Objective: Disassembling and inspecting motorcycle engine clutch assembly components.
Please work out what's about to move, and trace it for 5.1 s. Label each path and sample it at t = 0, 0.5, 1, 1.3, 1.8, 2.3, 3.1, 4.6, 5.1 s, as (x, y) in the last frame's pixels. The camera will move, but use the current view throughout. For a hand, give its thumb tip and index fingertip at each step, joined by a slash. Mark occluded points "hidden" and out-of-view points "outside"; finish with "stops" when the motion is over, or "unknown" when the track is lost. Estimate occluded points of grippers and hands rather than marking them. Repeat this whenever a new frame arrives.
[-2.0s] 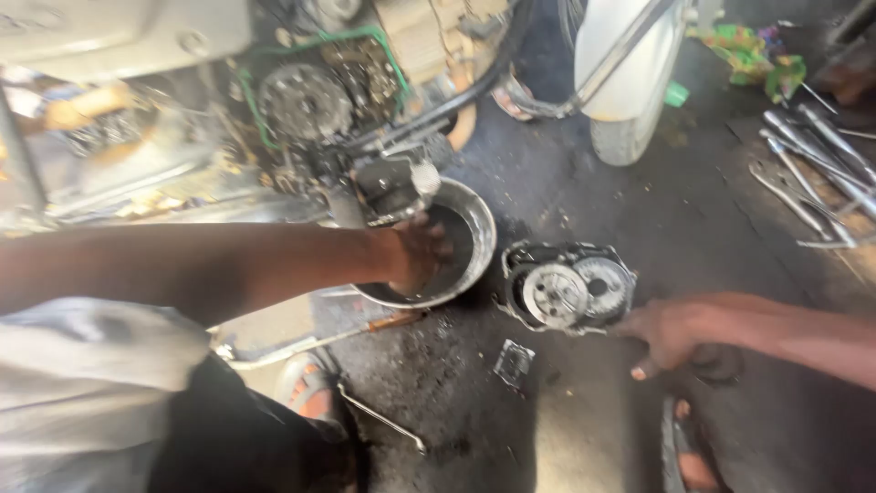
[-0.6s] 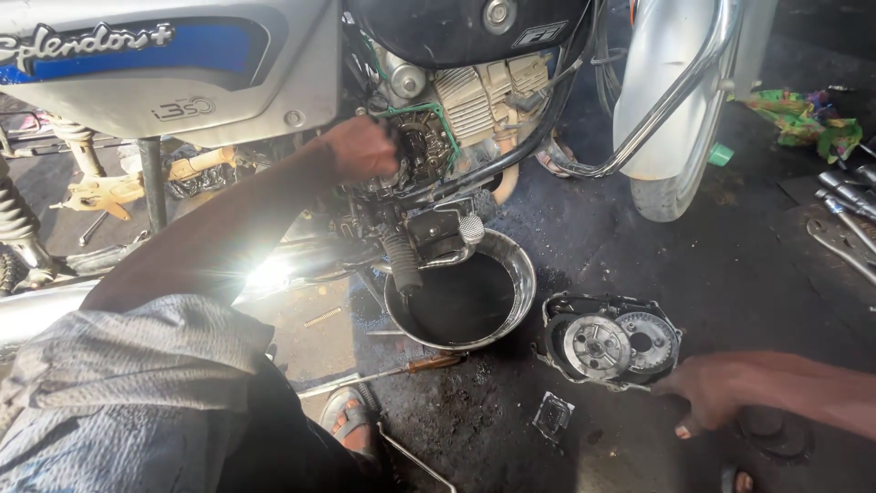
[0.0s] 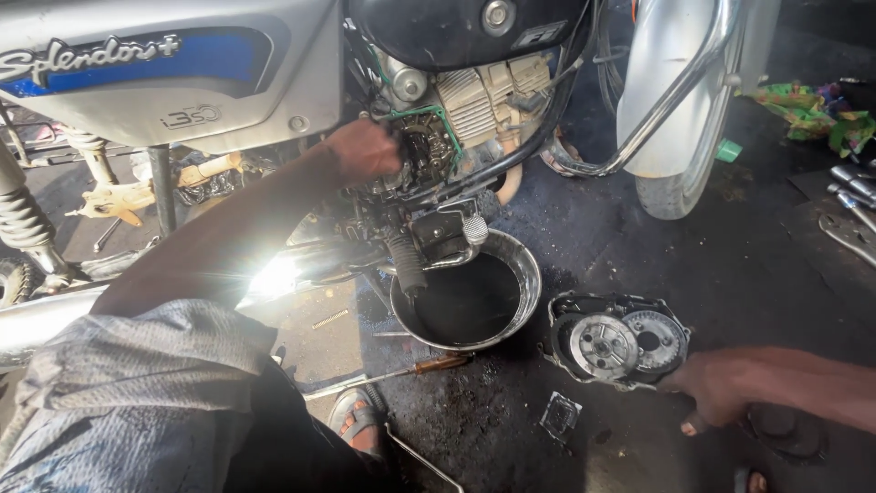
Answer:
ribbed silver clutch hub: (604, 346) (604, 346) (604, 346) (604, 346) (604, 346) (604, 346) (620, 361) (677, 339) (662, 345)
left hand: (373, 161)/(370, 166) (373, 158)/(369, 163) (376, 159)/(379, 153) (374, 162)/(375, 162) (388, 168)/(382, 172) (492, 320)/(540, 300) (485, 343)/(492, 338) (455, 364)/(462, 354) (451, 363)/(465, 352)
right hand: (692, 434)/(663, 389) (682, 430)/(657, 387) (682, 434)/(659, 387) (681, 432)/(658, 384) (688, 433)/(661, 387) (678, 405)/(610, 349) (646, 369)/(627, 316) (708, 338)/(711, 323) (675, 346)/(678, 326)

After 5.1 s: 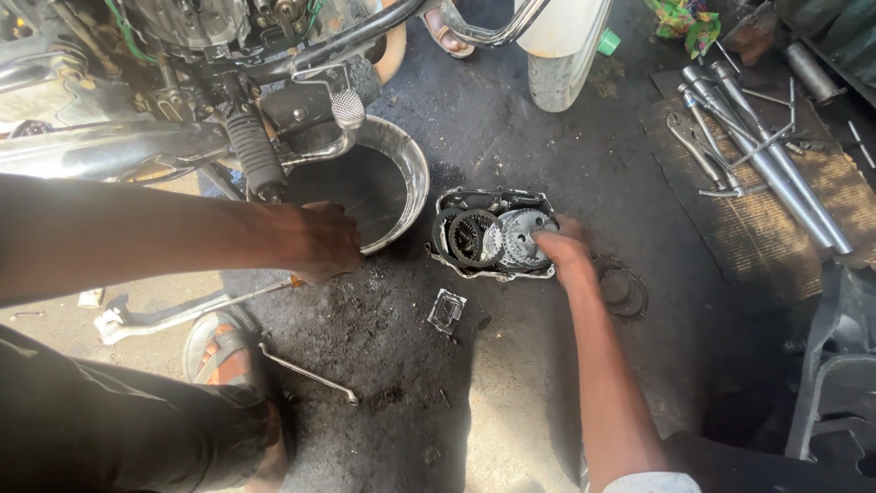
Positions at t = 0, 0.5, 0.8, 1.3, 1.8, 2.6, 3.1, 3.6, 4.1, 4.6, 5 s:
ribbed silver clutch hub: (527, 237) (517, 236) (513, 237) (500, 237) (497, 237) (524, 199) (505, 254) stops
left hand: (311, 271)/(329, 257) (319, 263)/(338, 259) (315, 265)/(334, 258) (311, 261)/(328, 251) (316, 265)/(327, 256) (304, 275)/(307, 251) (301, 258)/(308, 252) (318, 249)/(328, 239) (329, 224)/(346, 215) (359, 223)/(395, 213) (389, 230)/(452, 221)
right hand: (538, 237)/(541, 219) (492, 246)/(546, 209) (492, 246)/(545, 208) (495, 238)/(518, 234) (505, 236)/(518, 226) (545, 183)/(568, 171) (533, 219)/(538, 195) (545, 127)/(531, 108) (679, 231)/(674, 222) (655, 269)/(638, 261) (631, 250)/(565, 222)

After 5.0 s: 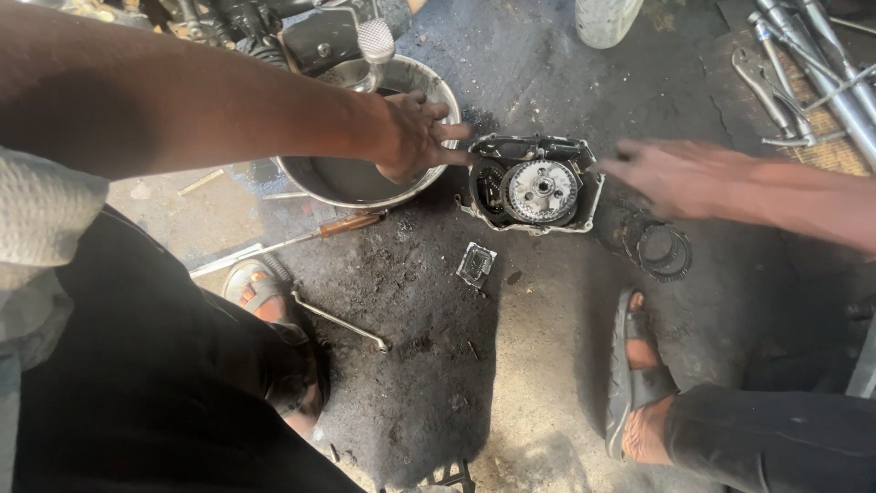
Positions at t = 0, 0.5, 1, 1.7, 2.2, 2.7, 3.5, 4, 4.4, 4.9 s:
ribbed silver clutch hub: (541, 190) (541, 190) (541, 190) (541, 190) (541, 190) (541, 190) (553, 186) (549, 185) (550, 181) (586, 177)
left hand: (413, 170)/(479, 162) (452, 162)/(464, 161) (462, 167)/(506, 157) (449, 240)/(533, 252) (448, 271)/(508, 281) (555, 186)/(556, 176) (532, 214)/(533, 186) (527, 209)/(520, 166) (533, 196)/(528, 176) (524, 194)/(515, 192)
right hand: (671, 196)/(600, 166) (632, 163)/(598, 147) (610, 165)/(586, 127) (604, 249)/(555, 209) (589, 259)/(560, 211) (572, 121)/(581, 121) (553, 192)/(563, 168) (545, 198)/(576, 165) (563, 180)/(582, 155) (614, 172)/(635, 159)

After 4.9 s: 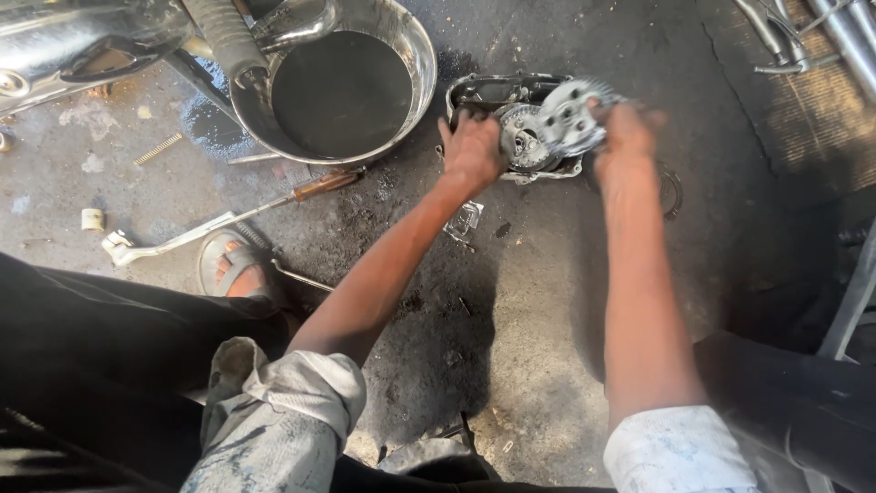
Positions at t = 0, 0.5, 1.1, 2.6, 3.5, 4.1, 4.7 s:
ribbed silver clutch hub: (574, 116) (564, 121) (586, 113) (616, 71) (618, 72) (630, 69) (625, 70)
silver clutch pressure plate: (527, 137) (520, 133) (530, 140) (551, 47) (600, 31) (612, 40) (602, 46)
left hand: (505, 141)/(494, 139) (504, 155)/(502, 145) (519, 143)/(501, 131) (549, 54)/(540, 50) (601, 55)/(595, 6) (608, 78)/(606, 24) (606, 74)/(601, 21)
right hand: (602, 109)/(625, 93) (588, 116)/(596, 92) (606, 111)/(613, 78) (663, 47)/(677, 13) (662, 39)/(673, 5) (690, 29)/(693, 7) (675, 21)/(676, 22)

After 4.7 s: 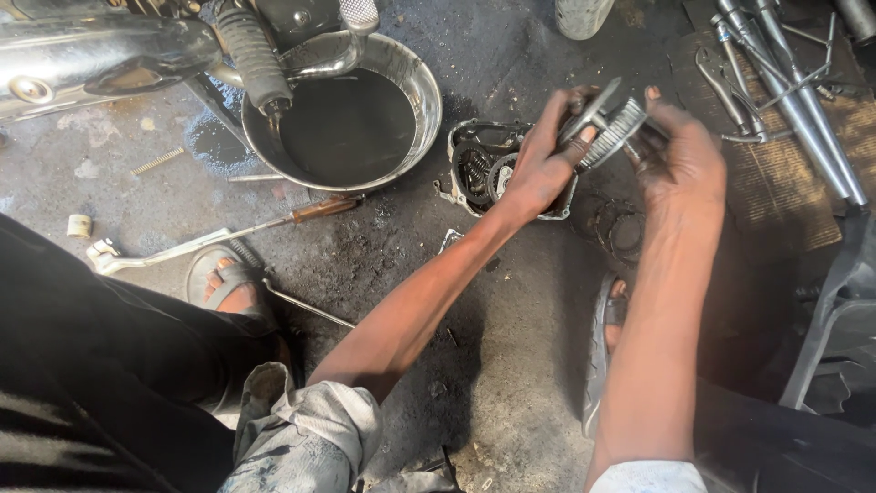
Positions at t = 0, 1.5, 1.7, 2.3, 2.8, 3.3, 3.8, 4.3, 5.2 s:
ribbed silver clutch hub: (615, 134) (573, 126) (566, 121) (556, 120) (553, 126) (580, 128) (595, 122) (580, 110) (594, 102)
silver clutch pressure plate: (593, 114) (569, 120) (562, 117) (554, 115) (558, 125) (582, 135) hidden hidden hidden
left hand: (596, 136)/(592, 93) (550, 100)/(549, 89) (546, 93)/(544, 85) (515, 90)/(536, 77) (518, 83)/(540, 73) (543, 77)/(556, 73) (554, 72)/(530, 81) (565, 83)/(532, 81) (576, 84)/(536, 70)
right hand: (652, 100)/(651, 100) (593, 122)/(617, 85) (599, 123)/(602, 95) (560, 134)/(565, 82) (556, 155)/(562, 94) (597, 150)/(604, 117) (605, 155)/(596, 122) (639, 102)/(630, 70) (604, 93)/(627, 38)

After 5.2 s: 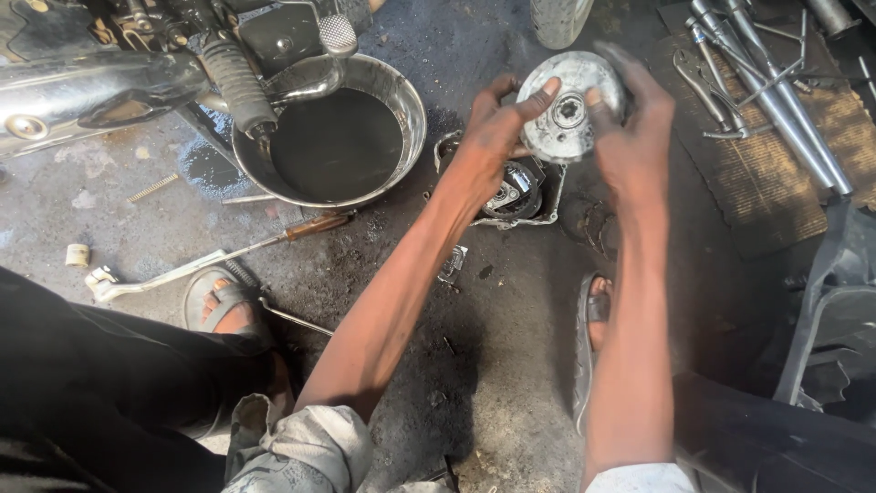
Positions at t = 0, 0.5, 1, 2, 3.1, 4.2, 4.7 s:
ribbed silver clutch hub: (571, 107) (550, 105) (545, 100) (542, 99) (544, 89) (573, 86) (598, 75)
left hand: (552, 89)/(515, 78) (495, 65)/(517, 51) (489, 55)/(541, 47) (517, 55)/(559, 55) (494, 52)/(538, 41) (555, 91)/(561, 24) (545, 47)/(558, 29)
right hand: (578, 98)/(597, 44) (532, 171)/(580, 30) (524, 169)/(579, 30) (517, 146)/(575, 42) (505, 144)/(593, 28) (592, 116)/(617, 47) (592, 95)/(633, 35)

